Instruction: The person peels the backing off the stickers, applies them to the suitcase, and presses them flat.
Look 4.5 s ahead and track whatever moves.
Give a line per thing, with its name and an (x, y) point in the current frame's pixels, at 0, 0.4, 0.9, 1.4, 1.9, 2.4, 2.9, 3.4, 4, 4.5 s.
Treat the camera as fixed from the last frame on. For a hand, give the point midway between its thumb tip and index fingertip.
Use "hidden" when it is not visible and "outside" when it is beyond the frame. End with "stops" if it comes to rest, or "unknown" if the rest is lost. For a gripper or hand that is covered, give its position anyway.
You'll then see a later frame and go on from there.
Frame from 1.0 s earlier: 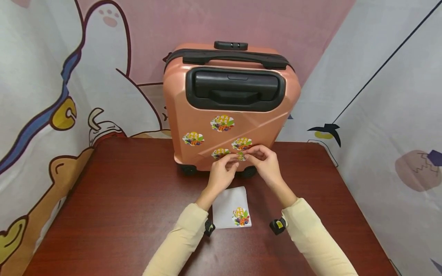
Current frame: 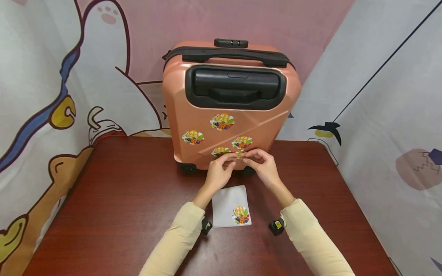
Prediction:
left hand: (241, 159) (241, 159) (241, 159) (241, 159) (241, 159) (242, 159) (241, 159) (241, 159) (240, 163) (229, 171)
right hand: (249, 158) (248, 158) (248, 159) (248, 155) (250, 156) (252, 158) (255, 156) (258, 156) (260, 160) (260, 169)

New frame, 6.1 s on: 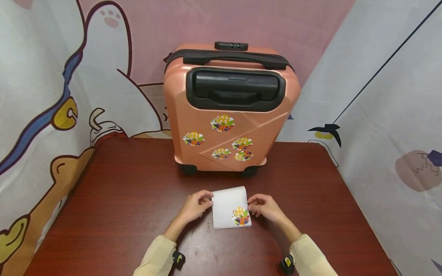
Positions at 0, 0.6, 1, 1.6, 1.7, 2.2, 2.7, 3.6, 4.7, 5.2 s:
colorful fruit sticker: (240, 216) (239, 215) (240, 212) (240, 212) (240, 212) (240, 214) (241, 214) (241, 215) (241, 206) (231, 199)
left hand: (217, 200) (217, 204) (218, 202) (218, 202) (218, 202) (219, 204) (220, 205) (218, 206) (221, 199) (235, 190)
right hand: (253, 207) (250, 209) (250, 206) (249, 208) (249, 208) (250, 209) (251, 209) (252, 212) (253, 203) (241, 194)

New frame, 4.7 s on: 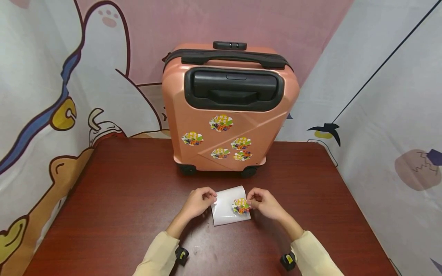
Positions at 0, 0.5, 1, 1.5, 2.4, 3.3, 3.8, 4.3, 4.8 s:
colorful fruit sticker: (240, 206) (230, 199) (231, 196) (230, 181) (239, 161) (260, 138) (262, 137) stops
left hand: (221, 199) (234, 190) (234, 189) (229, 179) (237, 163) (258, 142) stops
right hand: (253, 203) (240, 194) (241, 191) (243, 187) (253, 163) (274, 139) (276, 135) stops

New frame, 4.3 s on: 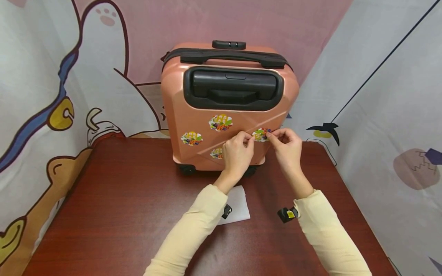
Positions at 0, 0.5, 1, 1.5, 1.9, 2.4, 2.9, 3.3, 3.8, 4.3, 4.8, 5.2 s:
right hand: (276, 134) (277, 134) (278, 136) (278, 138) (279, 130) (271, 131) (265, 136) (264, 136) (273, 133) (272, 128) (278, 130) (279, 135)

